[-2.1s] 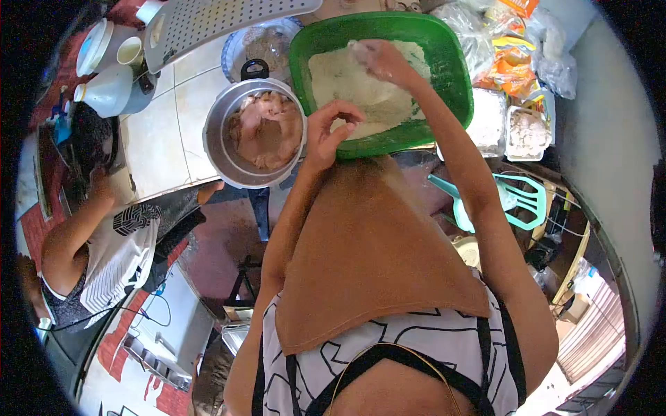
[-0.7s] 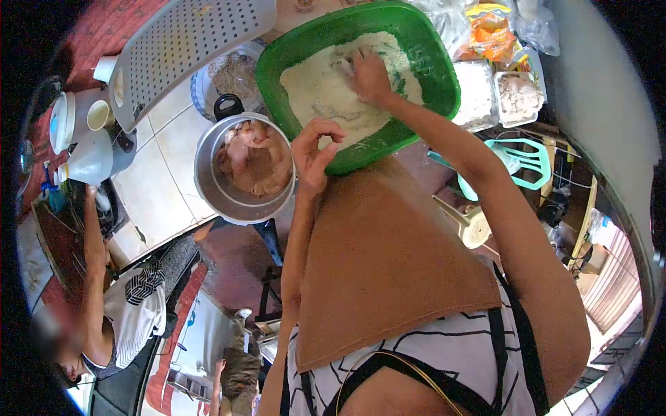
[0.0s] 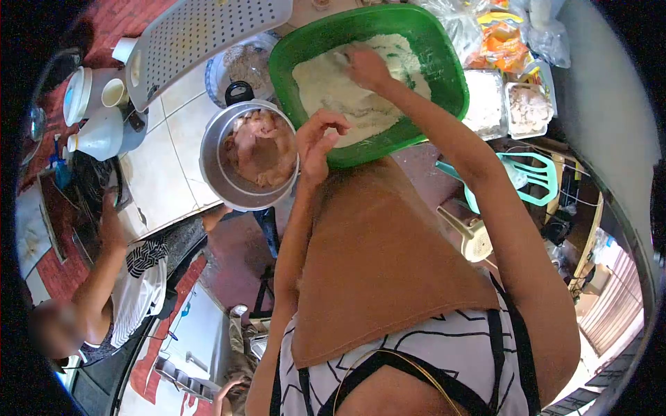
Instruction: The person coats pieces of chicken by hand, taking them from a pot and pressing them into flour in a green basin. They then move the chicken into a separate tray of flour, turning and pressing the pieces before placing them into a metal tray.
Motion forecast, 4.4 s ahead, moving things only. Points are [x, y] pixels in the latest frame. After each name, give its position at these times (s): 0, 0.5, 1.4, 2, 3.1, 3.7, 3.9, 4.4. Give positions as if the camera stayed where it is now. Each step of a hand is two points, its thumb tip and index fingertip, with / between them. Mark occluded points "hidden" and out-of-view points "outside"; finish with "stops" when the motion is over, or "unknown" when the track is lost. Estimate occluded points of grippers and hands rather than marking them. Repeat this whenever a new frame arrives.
flour-coated chicken piece: [347, 60] [310, 101] [330, 98] [342, 94] [313, 90] [321, 78] [323, 72] [338, 69]
left hand: [335, 137]/[344, 126] [321, 131]/[340, 121] [319, 132]/[338, 121] [317, 132]/[337, 121] [315, 134]/[336, 123] [321, 135]/[337, 126] stops
right hand: [337, 62]/[341, 54] [312, 112]/[317, 103] [314, 95]/[317, 97] [334, 93]/[338, 89] [314, 96]/[311, 83] [317, 80]/[320, 64] [316, 71]/[321, 55] [330, 71]/[340, 57]

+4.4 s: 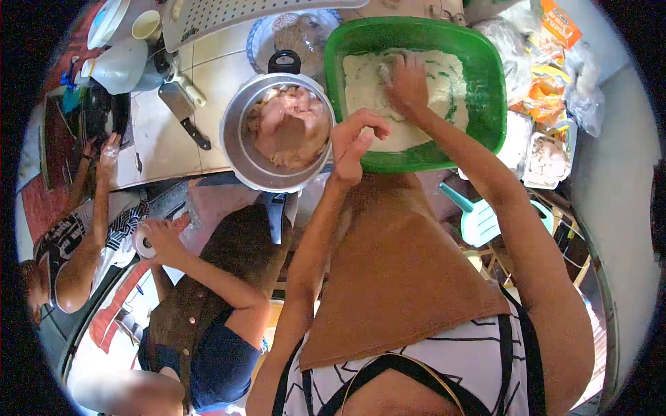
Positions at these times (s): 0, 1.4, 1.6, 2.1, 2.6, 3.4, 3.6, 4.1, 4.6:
flour-coated chicken piece: [389, 71] [408, 126] [384, 124] [394, 98] [421, 72] [489, 51] [497, 51] [367, 131] [480, 58]
left hand: [370, 136]/[385, 130] [366, 128]/[384, 127] [332, 119]/[354, 116] [365, 131]/[385, 121] [365, 130]/[384, 125] [364, 131]/[383, 125] [364, 132]/[383, 127] [366, 137]/[383, 129] [371, 134]/[384, 126]
right hand: [382, 71]/[395, 60] [404, 129]/[412, 124] [373, 125]/[379, 125] [392, 77]/[379, 85] [429, 44]/[421, 58] outside/[505, 37] [534, 9]/[510, 48] [372, 135]/[370, 127] [477, 63]/[477, 54]

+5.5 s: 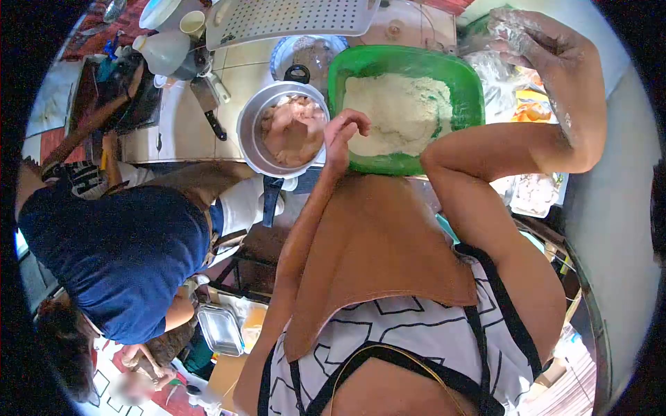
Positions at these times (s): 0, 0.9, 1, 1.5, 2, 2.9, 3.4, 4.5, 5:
flour-coated chicken piece: [507, 31] [503, 49] [504, 50] [497, 46] [494, 41] [498, 49] [495, 54] [499, 57] [424, 82]
right hand: [513, 36]/[505, 20] [513, 50]/[511, 37] [507, 54]/[501, 41] [499, 42]/[492, 27] [500, 49]/[488, 25] [510, 56]/[496, 41] [510, 64]/[495, 38] [505, 59]/[490, 37] [420, 101]/[414, 79]

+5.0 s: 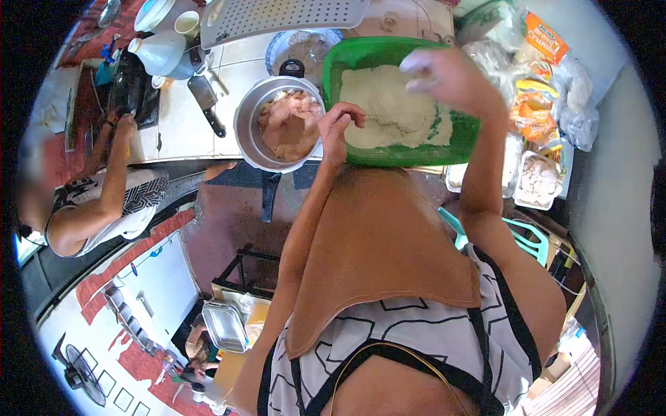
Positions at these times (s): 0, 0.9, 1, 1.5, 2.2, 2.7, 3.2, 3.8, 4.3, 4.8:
flour-coated chicken piece: [418, 71] [350, 81] [348, 81] [372, 66] [448, 35] [457, 52] [434, 49] [352, 92] [445, 51] [505, 55]
right hand: [415, 90]/[408, 68] [351, 101]/[352, 93] [350, 93]/[352, 84] [367, 70]/[365, 68] [448, 40]/[437, 30] [459, 54]/[447, 43] [425, 56]/[415, 43] [351, 107]/[354, 105] [442, 54]/[430, 43] [504, 53]/[492, 37]

